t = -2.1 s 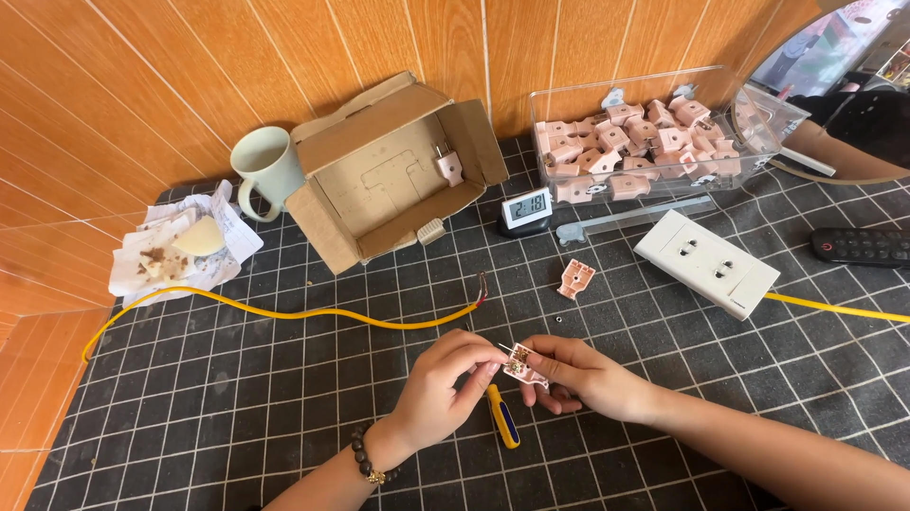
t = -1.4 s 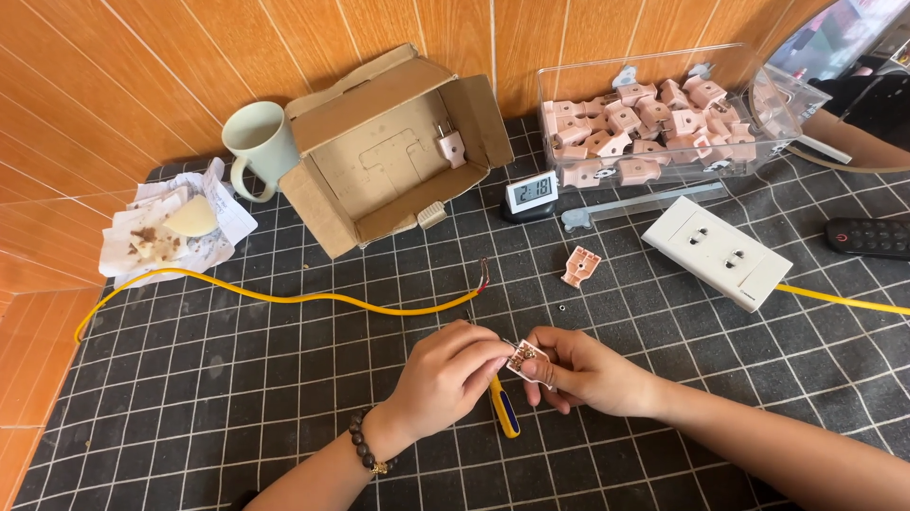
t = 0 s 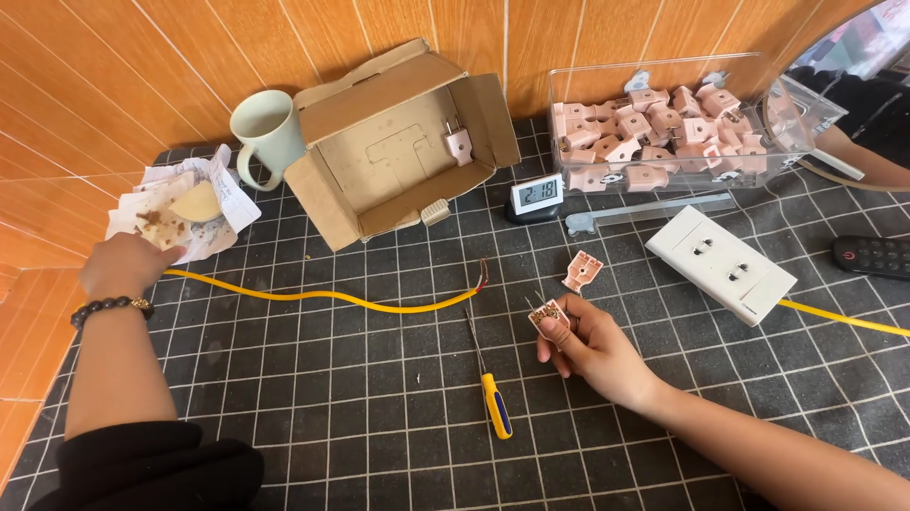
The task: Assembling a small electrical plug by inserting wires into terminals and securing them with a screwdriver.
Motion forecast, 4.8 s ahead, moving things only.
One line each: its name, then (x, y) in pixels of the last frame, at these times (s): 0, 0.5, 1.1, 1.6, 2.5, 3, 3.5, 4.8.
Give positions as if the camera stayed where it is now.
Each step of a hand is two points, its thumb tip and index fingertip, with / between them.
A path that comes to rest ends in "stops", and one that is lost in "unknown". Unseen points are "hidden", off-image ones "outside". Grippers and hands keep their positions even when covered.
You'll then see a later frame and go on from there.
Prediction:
pink plug half with metal prongs: (550, 319) (550, 321) (558, 315) (571, 301) stops
yellow cable with stripped end: (280, 297) (280, 297) (247, 296) (207, 295) stops
right hand: (543, 321)/(546, 334) (543, 322)/(545, 335) (551, 317)/(551, 328) (568, 298)/(557, 312) stops

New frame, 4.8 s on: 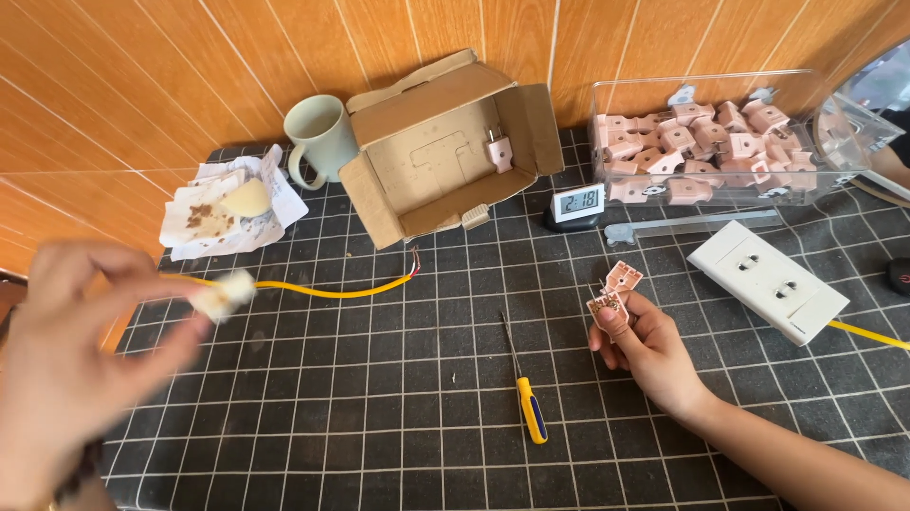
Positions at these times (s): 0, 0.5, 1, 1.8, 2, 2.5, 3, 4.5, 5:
pink plug half with metal prongs: (609, 311) (612, 303) (647, 289) (630, 286) (637, 286) (608, 319) (611, 309) (592, 318) (580, 337)
pink plug cover: (623, 278) (623, 278) (623, 278) (574, 307) (571, 317) (565, 322) (563, 321) (551, 323) (570, 336)
left hand: (208, 316)/(199, 287) outside unknown
right hand: (604, 312)/(595, 323) (608, 304)/(596, 312) (644, 281)/(623, 293) (628, 275)/(601, 279) (641, 272)/(613, 282) (611, 315)/(582, 325) (613, 305)/(587, 312) (615, 307)/(573, 304) (597, 327)/(562, 315)

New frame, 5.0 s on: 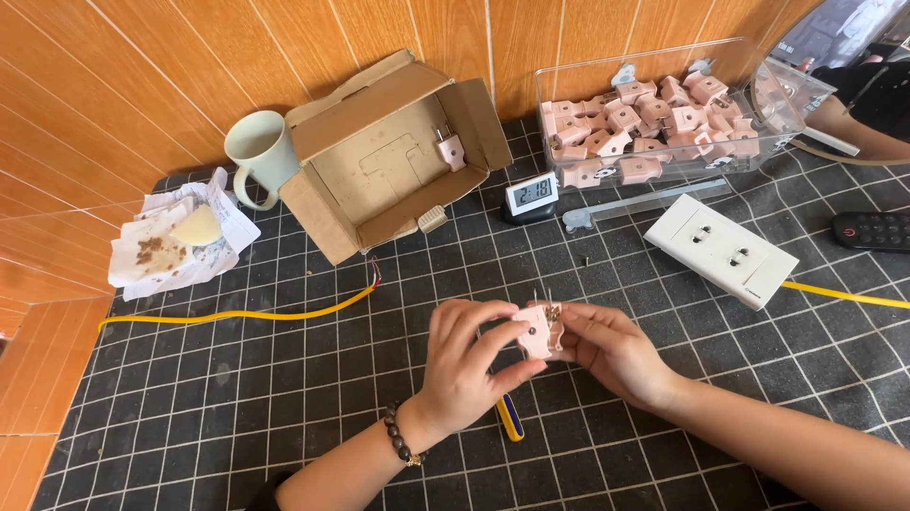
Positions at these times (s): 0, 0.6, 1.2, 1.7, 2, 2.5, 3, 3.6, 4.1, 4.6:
pink plug half with metal prongs: (552, 326) (546, 335) (560, 289) (587, 288) (582, 290) (574, 292) (565, 298) (555, 300) stops
pink plug cover: (533, 331) (542, 335) (560, 289) (587, 288) (582, 290) (574, 292) (566, 298) (553, 301) stops
left hand: (545, 365)/(524, 325) (553, 360)/(547, 333) (509, 328)/(514, 301) (528, 356)/(543, 339) (534, 363)/(544, 355) (528, 353)/(537, 344) (527, 347)/(520, 346) (524, 346)/(519, 351) (532, 354)/(523, 362) (510, 353)/(514, 368)
right hand: (567, 315)/(532, 306) (555, 339)/(522, 322) (564, 304)/(556, 281) (581, 292)/(562, 288) (578, 291)/(562, 290) (569, 300)/(556, 294) (560, 311)/(549, 301) (554, 317)/(541, 299) stops

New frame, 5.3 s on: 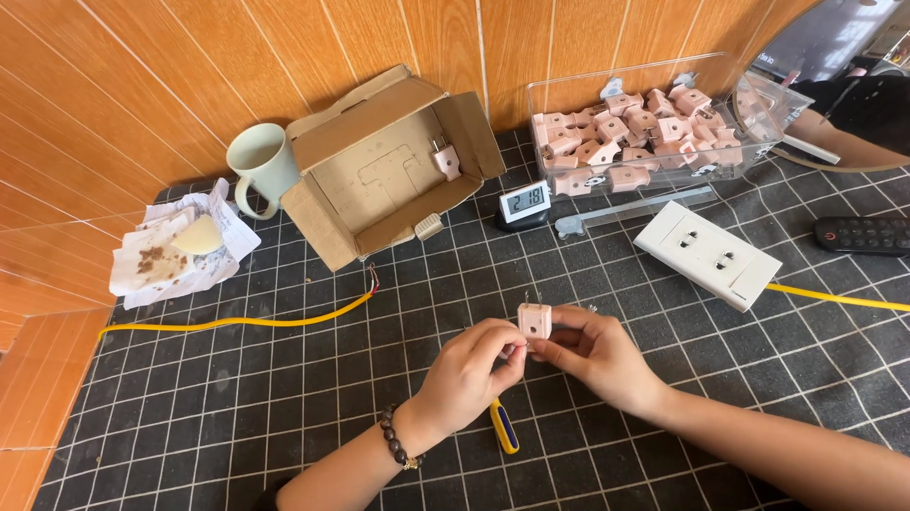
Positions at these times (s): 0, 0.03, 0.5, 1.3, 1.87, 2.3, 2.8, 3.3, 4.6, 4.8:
pink plug half with metal prongs: (536, 321) (535, 321) (532, 329) (497, 309) (510, 317) (538, 349) (533, 340) (565, 287) (581, 273) (579, 275)
pink plug cover: (533, 322) (532, 323) (529, 331) (497, 309) (510, 317) (538, 349) (533, 340) (565, 287) (579, 273) (577, 275)
yellow and blue screwdriver: (502, 422) (502, 422) (502, 422) (502, 422) (502, 422) (502, 422) (502, 422) (487, 413) (460, 305) (475, 317)
left hand: (524, 352)/(521, 349) (525, 351)/(522, 347) (523, 345)/(519, 331) (492, 313)/(497, 295) (508, 323)/(509, 298) (534, 360)/(540, 336) (528, 360)/(525, 327) (522, 486)/(496, 459) (459, 308)/(454, 299) (490, 331)/(490, 303)
right hand: (536, 347)/(521, 321) (535, 348)/(520, 324) (530, 357)/(514, 333) (551, 349)/(544, 326) (552, 335)/(548, 331) (542, 341)/(536, 351) (538, 365)/(526, 338) (564, 305)/(563, 287) (579, 287)/(580, 277) (576, 291)/(583, 287)

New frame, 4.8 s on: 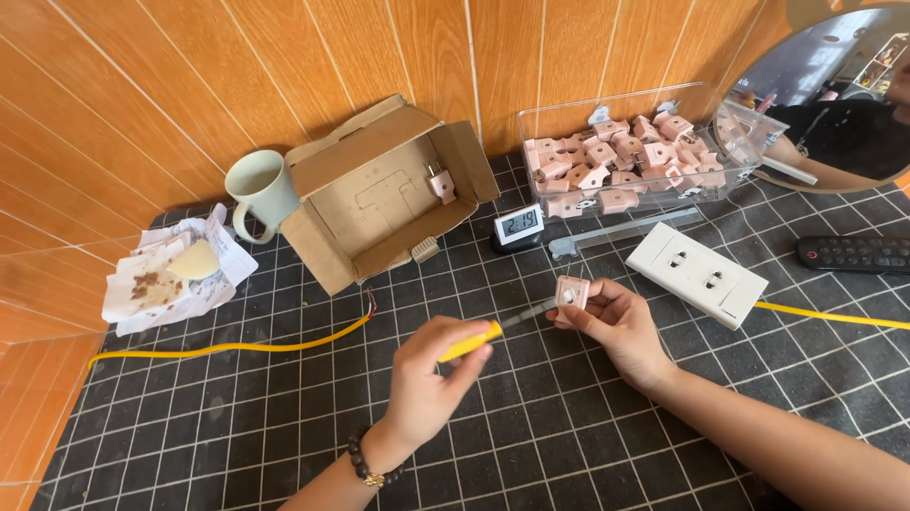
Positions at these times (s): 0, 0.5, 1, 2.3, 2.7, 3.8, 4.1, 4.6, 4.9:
pink plug cover: (570, 295) (567, 304) (563, 302) (560, 304) stops
yellow and blue screwdriver: (472, 341) (478, 358) (488, 345) (484, 356) (488, 349) (486, 347) (478, 348) (491, 348) (482, 350)
left hand: (487, 353)/(486, 326) (493, 364)/(488, 345) (493, 362)/(492, 333) (499, 369)/(497, 342) (498, 368)/(494, 336) (480, 353)/(482, 345) (481, 361)/(477, 327) (489, 363)/(489, 346) (479, 358)/(483, 325)
right hand: (569, 311)/(576, 307) (566, 324)/(578, 313) stops

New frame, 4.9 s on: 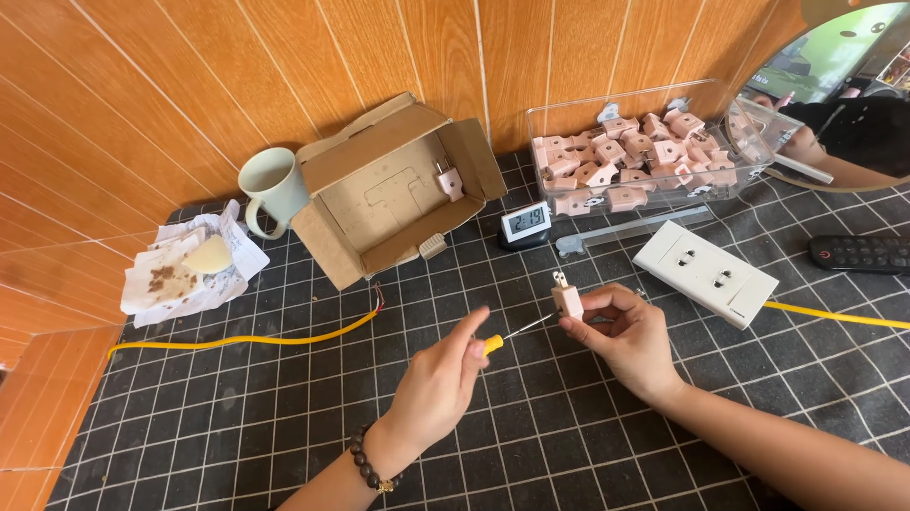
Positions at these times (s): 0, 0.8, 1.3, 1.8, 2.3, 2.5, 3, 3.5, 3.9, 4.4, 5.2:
pink plug half with metal prongs: (567, 302) (562, 306) (562, 307) (564, 308) (575, 298) (572, 302) (575, 304) (535, 355) (539, 355) (531, 384) (531, 386)
pink plug cover: (563, 304) (558, 307) (558, 309) (561, 309) (575, 298) (572, 302) (575, 304) (535, 354) (538, 352) (531, 381) (531, 383)
yellow and blue screwdriver: (488, 346) (483, 344) (485, 358) (485, 347) (478, 350) (482, 353) (480, 351) (451, 379) (482, 355) (511, 378) (514, 366)
left hand: (484, 353)/(488, 321) (481, 352)/(481, 320) (501, 367)/(506, 348) (494, 363)/(488, 332) (481, 356)/(486, 337) (475, 348)/(489, 341) (483, 351)/(480, 349) (463, 382)/(465, 370) (505, 365)/(494, 362) (512, 361)/(486, 374) (505, 350)/(497, 358)
right hand: (567, 325)/(573, 310) (563, 326)/(567, 314) (563, 326)/(567, 314) (563, 326)/(566, 315) (568, 316)/(563, 298) (566, 322)/(558, 298) (567, 325)/(568, 304) (542, 356)/(542, 351) (539, 380)/(539, 339) (533, 402)/(521, 369) (537, 406)/(522, 370)

